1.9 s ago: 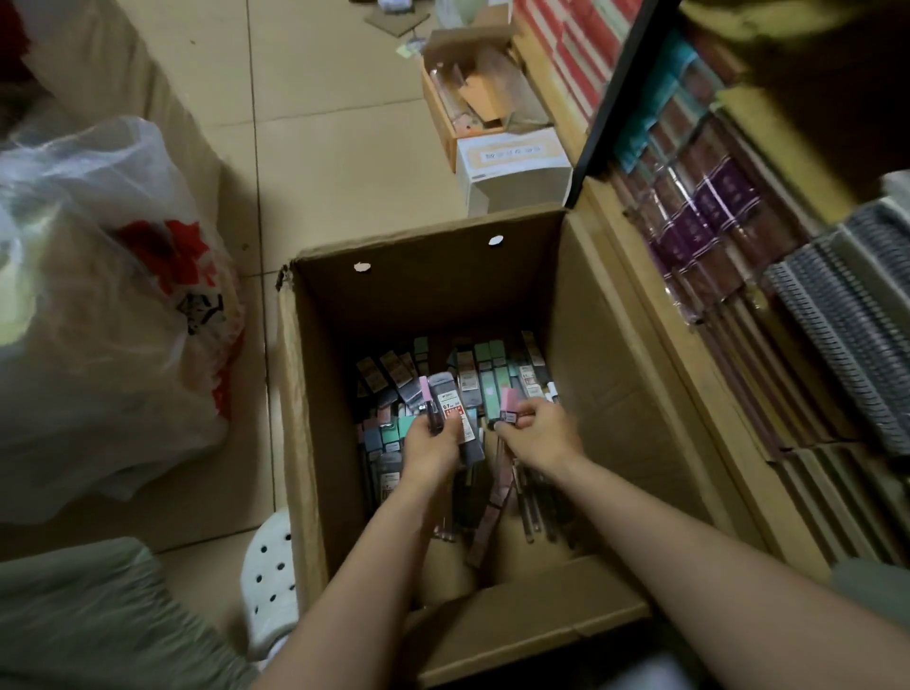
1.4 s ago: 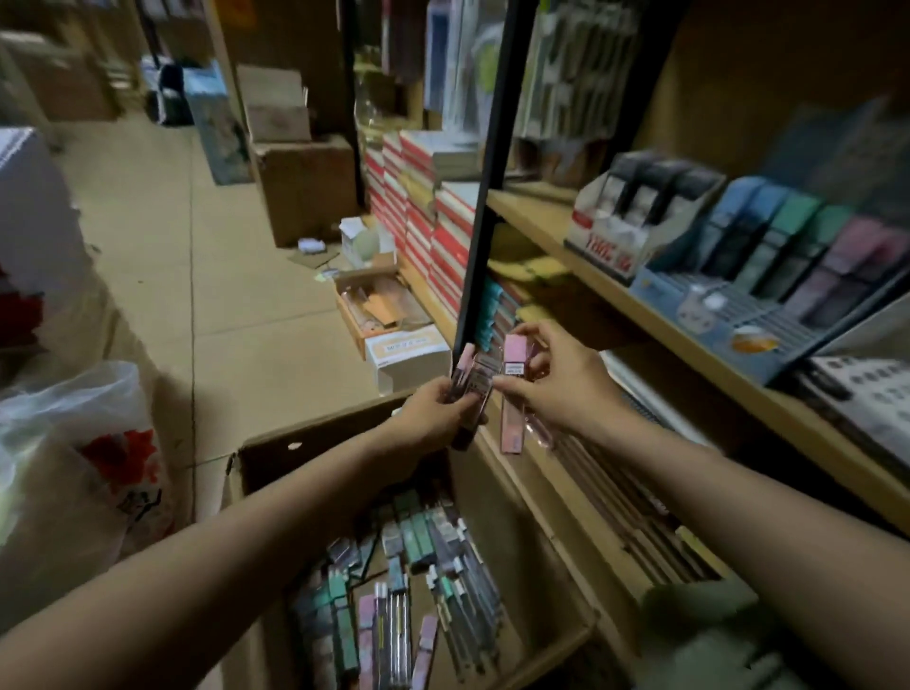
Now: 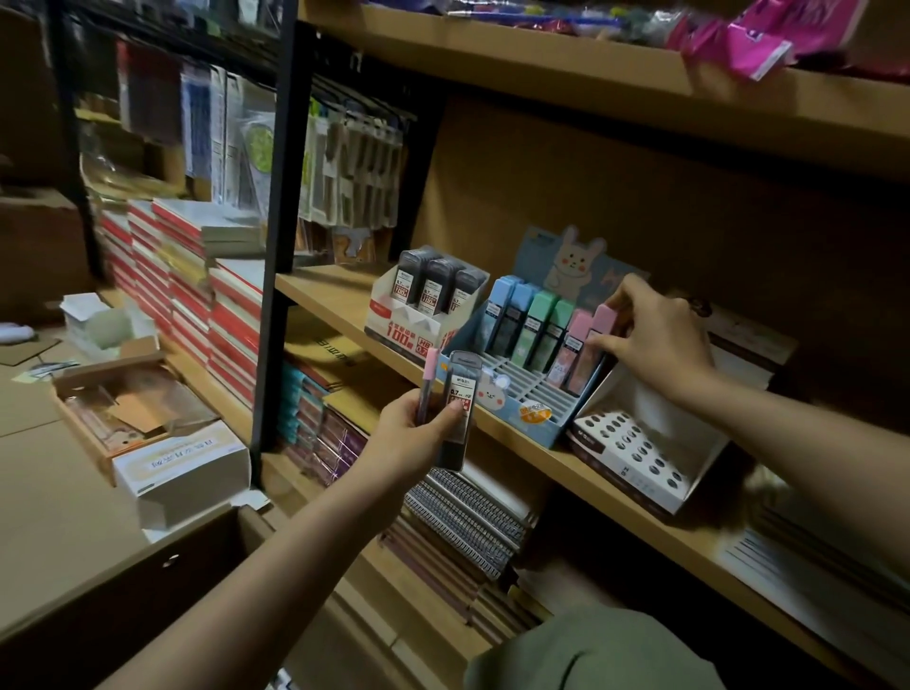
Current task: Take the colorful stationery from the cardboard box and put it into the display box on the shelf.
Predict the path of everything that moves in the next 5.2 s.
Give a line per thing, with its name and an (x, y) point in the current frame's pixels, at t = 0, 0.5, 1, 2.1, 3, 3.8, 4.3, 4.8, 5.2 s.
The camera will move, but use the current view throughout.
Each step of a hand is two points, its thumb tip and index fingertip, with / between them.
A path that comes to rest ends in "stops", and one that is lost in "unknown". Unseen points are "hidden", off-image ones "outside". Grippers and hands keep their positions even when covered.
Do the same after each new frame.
pink pencil lead case: (590, 349) (589, 349) (584, 356) (575, 365) (575, 365) (575, 365) (575, 365) (575, 365) hidden
pink pencil lead case: (427, 384) (425, 385) (421, 384) (342, 354) (452, 361) (564, 348) (563, 353) (558, 365) hidden
black lead case with white label: (458, 410) (454, 411) (453, 406) (440, 268) (431, 290) (431, 290) (431, 290) (431, 290) hidden
left hand: (458, 401)/(461, 401) (454, 399)/(457, 396) (453, 398)/(457, 397) (363, 375)/(361, 354) (453, 392)/(457, 342) (505, 455)/(517, 389) (505, 454)/(518, 392) (343, 563)/(347, 561) outside
right hand: (585, 343)/(607, 315) (583, 337)/(607, 314) (584, 345)/(605, 322) (443, 248)/(455, 223) (443, 343)/(447, 327) (565, 324)/(571, 306) (561, 331)/(580, 314) (367, 514)/(367, 514) outside

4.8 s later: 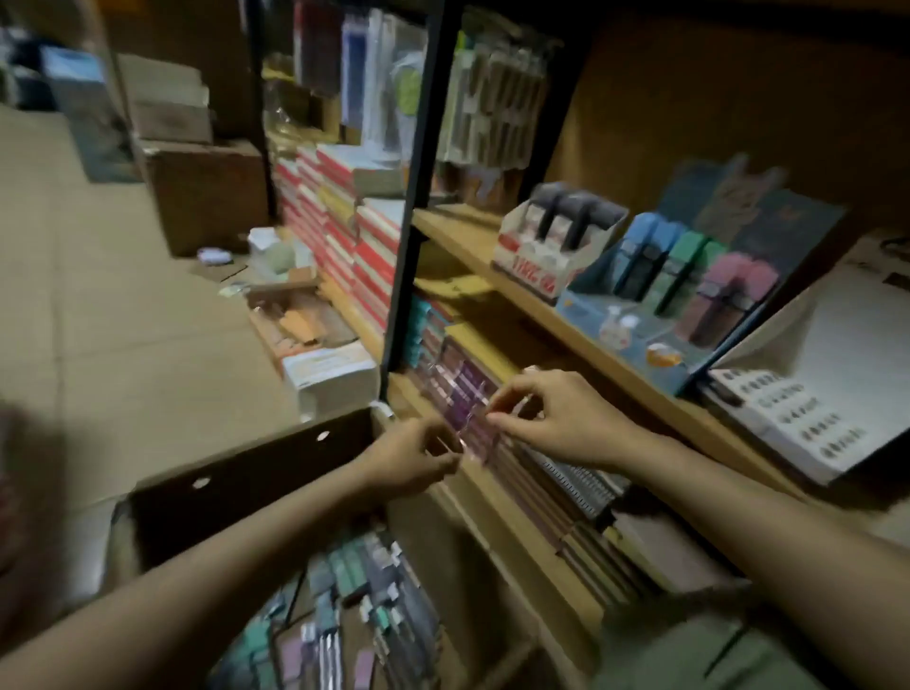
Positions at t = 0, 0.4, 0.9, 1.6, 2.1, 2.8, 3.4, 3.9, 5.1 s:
pink pencil lead case: (364, 670) (364, 670) (352, 681) (352, 617) (294, 586) (291, 590) (297, 595) (294, 585) (300, 558)
black lead case with white label: hidden hidden hidden hidden hidden hidden (351, 534) (361, 556) (338, 566)
left hand: (458, 456)/(461, 455) (305, 595)/(308, 599) (333, 662)/(316, 639) (330, 636)/(321, 632) (309, 600)/(320, 593) (306, 605)/(315, 605) (312, 613)/(321, 609) (326, 591)/(321, 600) (333, 569)/(330, 567)
right hand: (485, 414)/(484, 414) (369, 565)/(368, 554) outside/(355, 619) (358, 613)/(363, 592) (334, 548)/(342, 517) (352, 548)/(361, 512) (352, 535)/(357, 512) (357, 547)/(357, 537) (358, 526)/(358, 496)

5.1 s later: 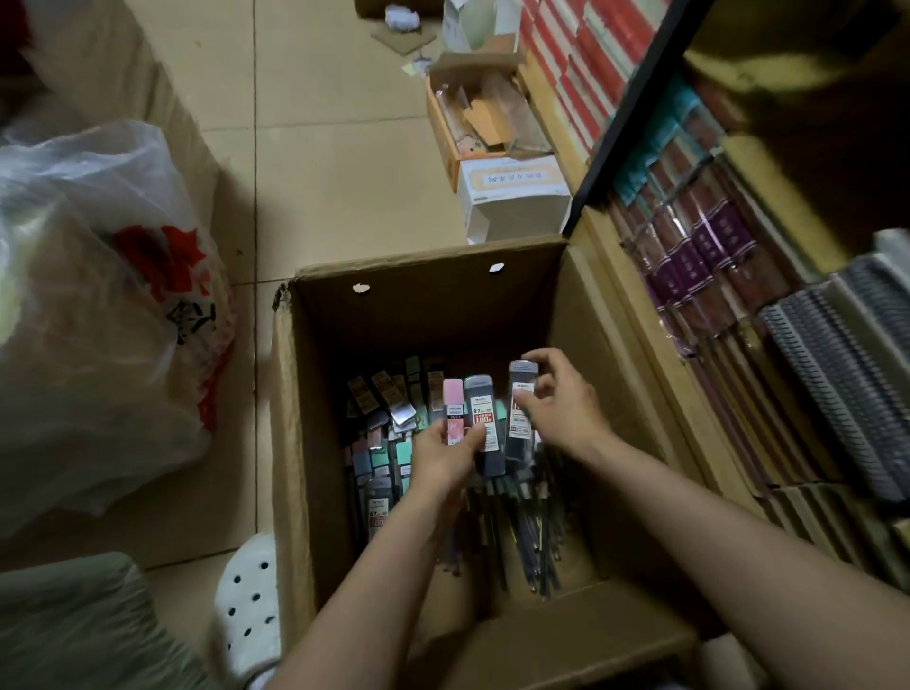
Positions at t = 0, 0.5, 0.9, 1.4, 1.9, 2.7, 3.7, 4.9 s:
pink pencil lead case: (454, 413) (655, 227) outside outside outside outside outside hidden
black lead case with white label: (485, 424) (663, 286) outside outside outside outside outside outside
black lead case with white label: (520, 410) (826, 330) outside hidden outside outside stops
left hand: (480, 426)/(476, 422) (691, 284)/(673, 284) outside outside outside outside outside outside
right hand: (514, 391)/(521, 357) (839, 263)/outside outside unknown

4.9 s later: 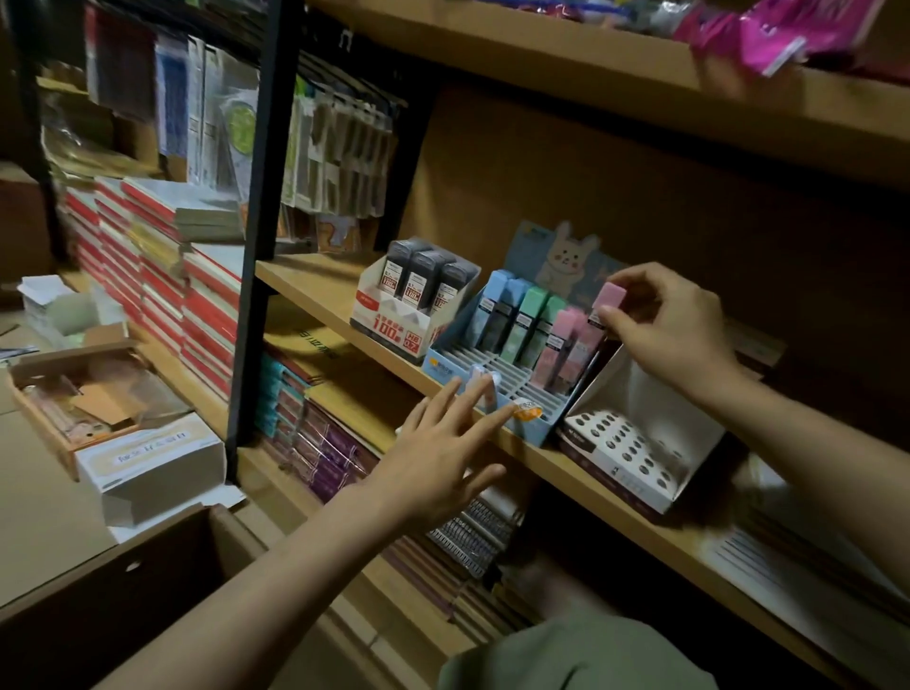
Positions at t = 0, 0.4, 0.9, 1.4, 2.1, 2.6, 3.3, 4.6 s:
pink pencil lead case: (589, 339) (572, 350) (574, 359) stops
left hand: (504, 465)/(514, 397) (504, 461)/(516, 395) (503, 452)/(514, 388) (416, 460)/(417, 457) outside outside outside outside
right hand: (601, 306)/(606, 281) (580, 329)/(583, 310) (584, 341)/(596, 319) (442, 423)/(437, 408) outside outside outside outside

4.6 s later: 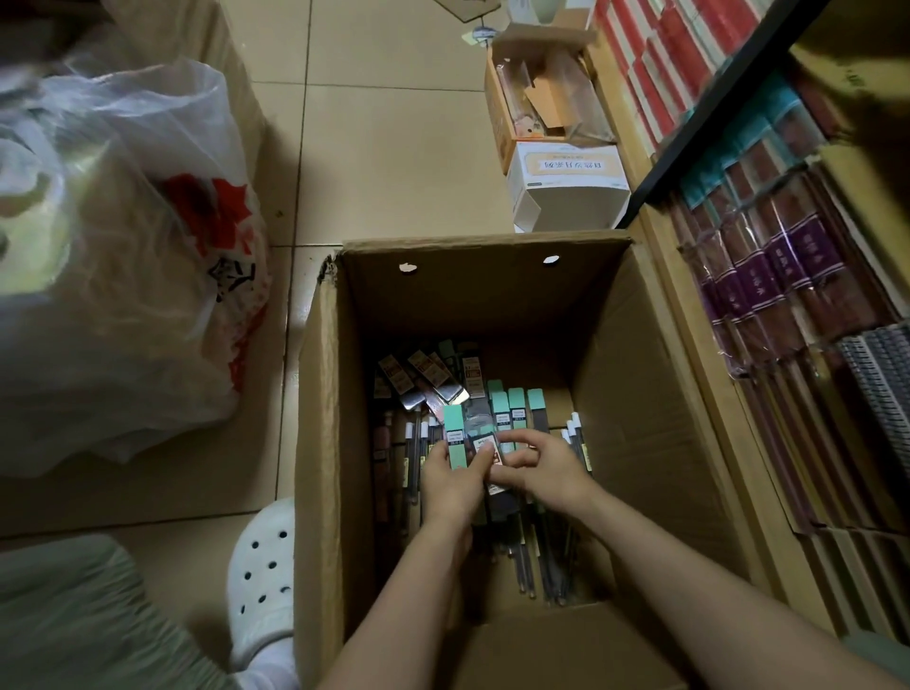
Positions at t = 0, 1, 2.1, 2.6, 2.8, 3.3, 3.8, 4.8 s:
black lead case with white label: (486, 448) (513, 440) outside outside outside outside outside outside
green pencil lead case: (455, 437) (475, 402) outside outside outside outside outside outside
left hand: (492, 440)/(453, 436) (510, 418)/(505, 412) outside outside outside outside outside outside
right hand: (487, 474)/(489, 437) (533, 428)/(537, 380) unknown

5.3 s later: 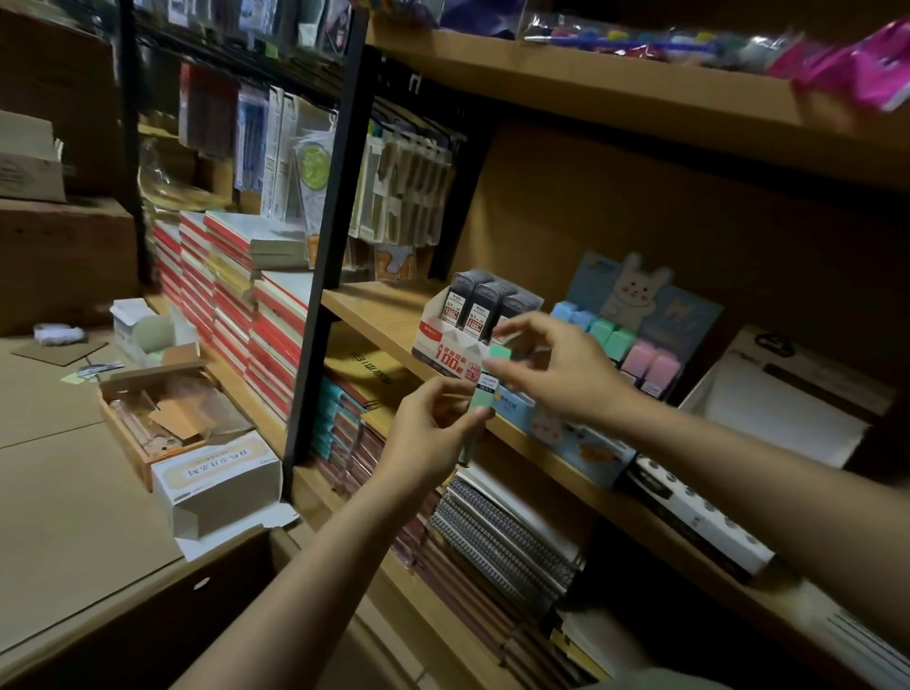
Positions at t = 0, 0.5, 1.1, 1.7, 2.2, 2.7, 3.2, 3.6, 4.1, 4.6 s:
green pencil lead case: (482, 400) (608, 342) (592, 352) (584, 362) (591, 375) hidden hidden hidden hidden hidden
left hand: (486, 406)/(482, 382) (563, 465)/(572, 392) (551, 478)/(583, 409) (542, 471)/(579, 409) (412, 539)/(418, 530) outside outside outside outside outside
right hand: (486, 361)/(492, 337) (615, 309)/(624, 289) (591, 323)/(599, 311) (584, 342)/(599, 327) (459, 460)/(461, 466) outside outside outside outside outside

